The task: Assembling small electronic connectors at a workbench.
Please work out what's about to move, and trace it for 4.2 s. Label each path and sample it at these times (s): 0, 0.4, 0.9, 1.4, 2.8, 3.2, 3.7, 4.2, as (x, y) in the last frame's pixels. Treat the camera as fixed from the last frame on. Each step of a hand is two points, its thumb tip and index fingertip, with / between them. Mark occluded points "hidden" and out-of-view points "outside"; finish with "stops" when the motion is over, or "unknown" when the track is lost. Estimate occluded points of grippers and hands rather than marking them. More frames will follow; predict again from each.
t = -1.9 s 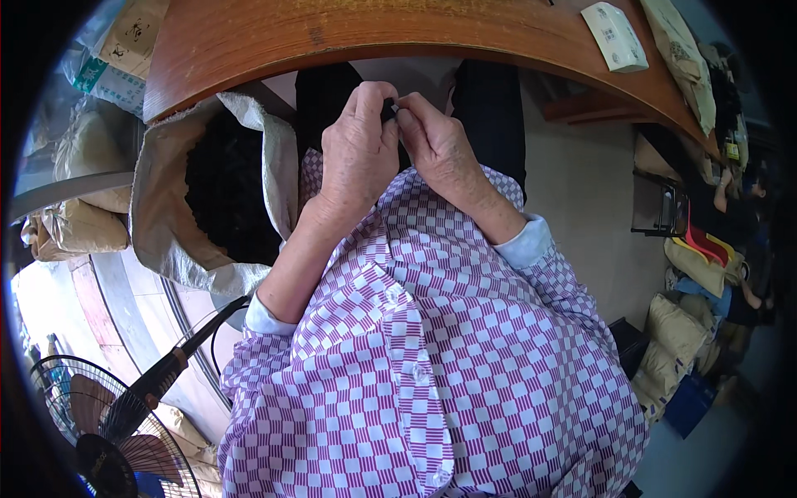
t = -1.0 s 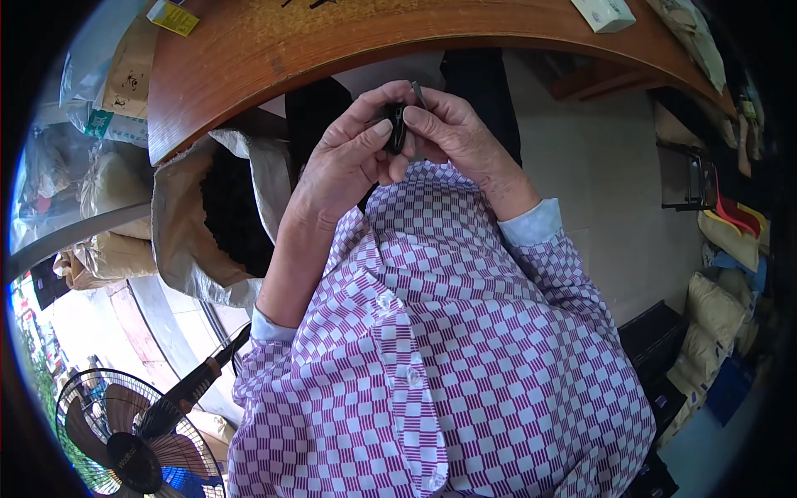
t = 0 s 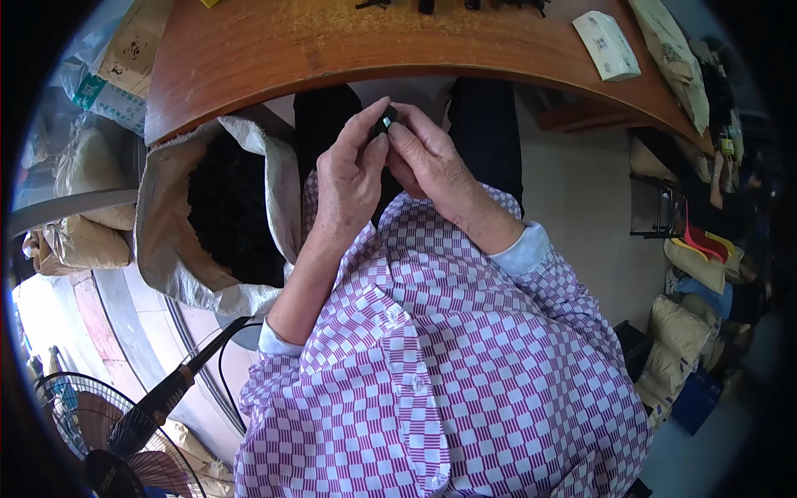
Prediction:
small metal pick tool: (387, 122) (404, 96) (423, 67) (440, 43) (378, 143) (401, 122) (428, 122) (415, 114)
black connector with wire: (386, 120) (284, 133) hidden hidden hidden hidden hidden hidden
black connector with wire: (426, 6) (426, 6) (445, 4) (423, 44) (364, 148) (357, 124) (418, 155) (400, 141)
left hand: (380, 138)/(385, 102) (274, 139)/(271, 108) (239, 158)/(227, 137) (330, 90)/(351, 82) (375, 157)/(364, 131) (366, 130)/(357, 106) (395, 143)/(413, 117) (394, 148)/(401, 118)
right hand: (395, 125)/(374, 112) (373, 74)/(379, 63) (443, 12)/(459, 10) (447, 52)/(441, 36) (386, 150)/(377, 143) (401, 131)/(392, 123) (426, 134)/(406, 136) (397, 134)/(390, 131)

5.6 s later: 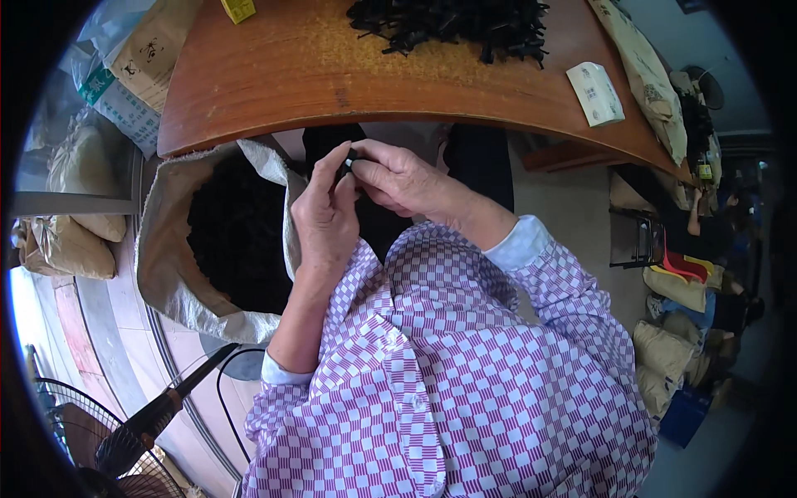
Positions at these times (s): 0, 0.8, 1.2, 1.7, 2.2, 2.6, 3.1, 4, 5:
small metal pick tool: (350, 163) (456, 41) (445, 127) (446, 164) (416, 169) (412, 161) (447, 154) (403, 181) (408, 171)
black connector with wire: (487, 52) (456, 60) (434, 161) (437, 174) (414, 174) (408, 157) (434, 183) (398, 181) hidden
left hand: (345, 178)/(345, 146) (328, 167)/(318, 139) (421, 160)/(422, 139) (431, 187)/(423, 160) (411, 182)/(416, 152) (398, 173)/(401, 144) (409, 180)/(414, 152) (399, 192)/(396, 169) outside
right hand: (355, 164)/(339, 161) (449, 45)/(461, 61) (444, 136)/(425, 145) (453, 169)/(433, 153) (421, 174)/(407, 153) (418, 165)/(405, 146) (440, 168)/(427, 164) (409, 185)/(404, 190) (406, 174)/(405, 184)

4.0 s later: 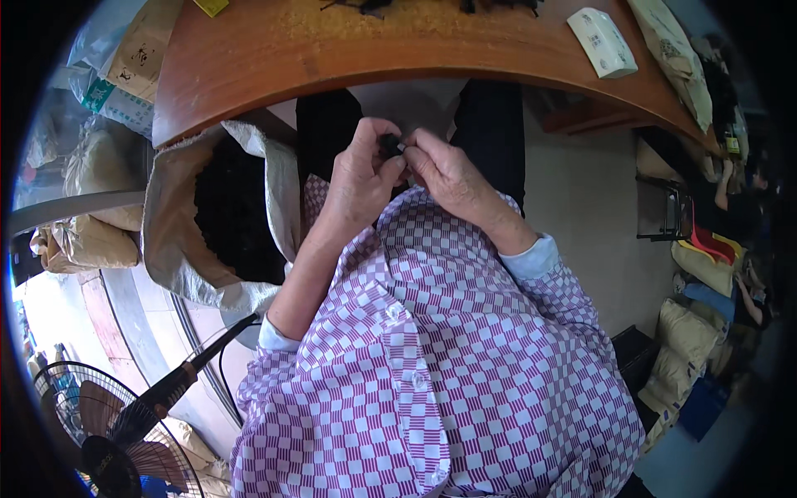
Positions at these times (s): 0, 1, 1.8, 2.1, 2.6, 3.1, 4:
small metal pick tool: (401, 147) (417, 139) hidden hidden (412, 50) (409, 80) (404, 132)
black connector with wire: hidden (372, 11) (372, 11) (372, 11) (375, 54) (403, 127) (397, 134)
left hand: (399, 159)/(394, 135) outside outside outside (358, 82)/(369, 70) (411, 128)/(405, 108) (398, 142)/(395, 121)
right hand: (408, 151)/(404, 157) (415, 141)/(415, 152) (411, 120)/(417, 117) (381, 31)/(400, 23) (401, 62)/(405, 69) (435, 140)/(430, 139) (406, 139)/(403, 135)

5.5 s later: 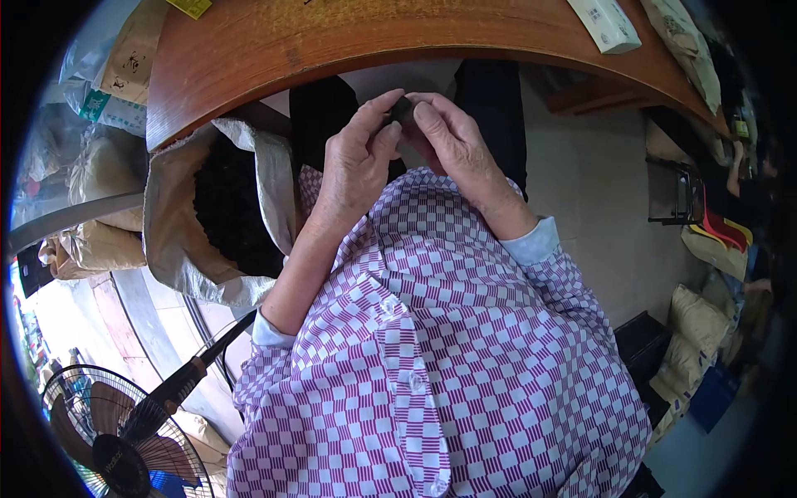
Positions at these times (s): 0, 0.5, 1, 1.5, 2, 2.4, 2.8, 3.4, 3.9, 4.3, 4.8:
small metal pick tool: (412, 102) (388, 110) (399, 41) outside (428, 65) (431, 80) (398, 92) (388, 88) (403, 91) (400, 97) (429, 74)
black connector with wire: (398, 111) (385, 107) (262, 134) hidden hidden hidden hidden hidden hidden hidden hidden
black connector with wire: outside outside outside outside (392, 63) (402, 80) (393, 85) (383, 90) (397, 86) (395, 98) (359, 93)
left hand: (396, 128)/(402, 99) (383, 122)/(384, 91) (260, 151)/(249, 124) (307, 101)/(279, 73) (398, 79)/(388, 52) (404, 91)/(403, 65) (394, 101)/(393, 69) (390, 107)/(386, 71) (402, 105)/(400, 70) (394, 110)/(399, 78) (354, 96)/(350, 65)
right hand: (419, 109)/(400, 105) (395, 108)/(376, 99) (358, 64)/(358, 55) outside (407, 79)/(410, 77) (407, 98)/(412, 87) (405, 94)/(390, 85) (393, 86)/(376, 78) (407, 92)/(390, 79) (408, 101)/(389, 98) (410, 90)/(398, 89)

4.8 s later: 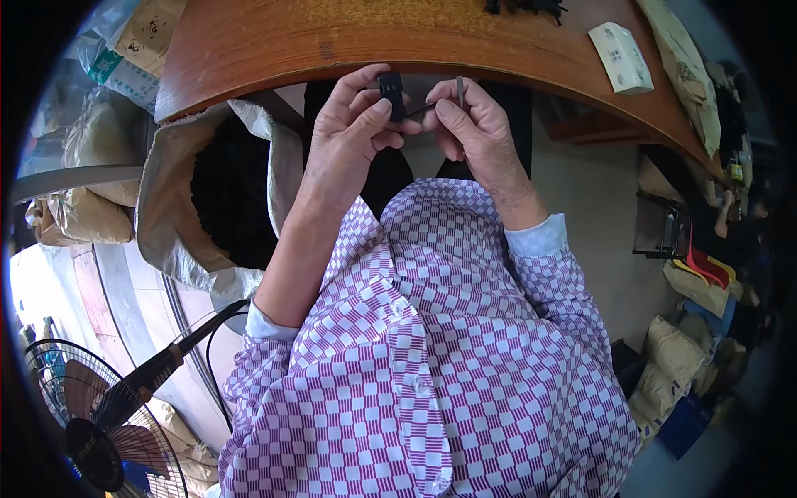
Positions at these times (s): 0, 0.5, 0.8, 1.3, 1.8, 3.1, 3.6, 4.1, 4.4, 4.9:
small metal pick tool: (460, 90) (424, 93) (402, 116) (383, 132) hidden hidden (450, 79) (428, 85) (419, 75) (414, 65)
black connector with wire: (391, 96) (399, 117) (382, 119) (371, 128) (343, 98) hidden hidden hidden hidden hidden
black connector with wire: (492, 6) (492, 6) (492, 6) (492, 6) (492, 6) (451, 88) (420, 79) (416, 86) (408, 77) (347, 61)
left hand: (385, 98)/(385, 67) (410, 135)/(410, 95) (398, 133)/(393, 104) (381, 141)/(376, 120) (335, 115)/(324, 93) (458, 47)/(468, 72) (438, 86)/(432, 67) (422, 99)/(420, 73) (412, 84)/(413, 60) (356, 56)/(355, 39)
right hand: (439, 101)/(427, 98) (408, 112)/(407, 116) (405, 121)/(397, 134) (388, 135)/(382, 137) (412, 83)/(418, 76) (475, 94)/(466, 70) (457, 84)/(449, 79) (433, 88)/(425, 92) (421, 82)/(411, 82) (401, 71)/(394, 81)

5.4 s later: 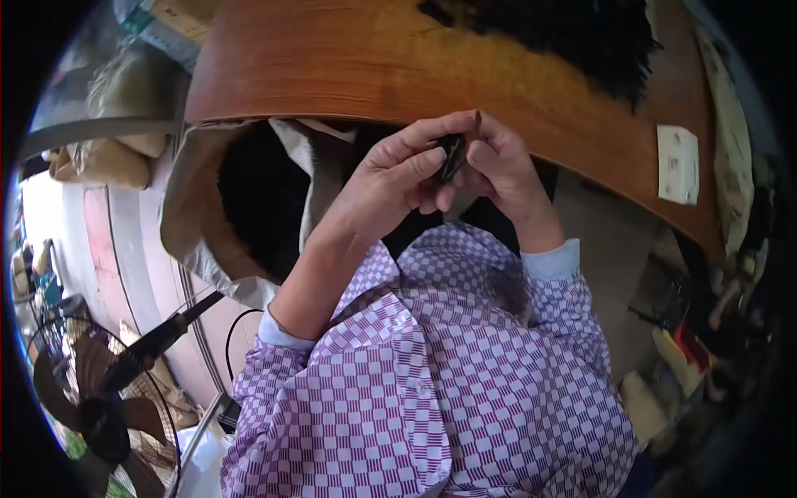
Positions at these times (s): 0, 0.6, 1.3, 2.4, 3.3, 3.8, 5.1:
small metal pick tool: (477, 122) (519, 155) (494, 153) (467, 142) (465, 50) (503, 149) (484, 177)
black connector with wire: (450, 156) (498, 171) (494, 146) (467, 137) hidden hidden hidden
black connector with wire: (435, 11) (435, 11) (435, 11) (435, 11) (430, 45) (470, 148) (477, 186)
left hand: (444, 148)/(467, 121) (490, 183)/(504, 153) (483, 161)/(491, 127) (460, 150)/(474, 120) (419, 112)/(379, 62) (483, 163)/(473, 122) (472, 190)/(480, 164)
right hand: (478, 140)/(449, 126) (501, 167)/(489, 161) (504, 155)/(484, 133) (473, 144)/(461, 123) (447, 63)/(445, 57) (484, 156)/(482, 158) (484, 185)/(475, 182)

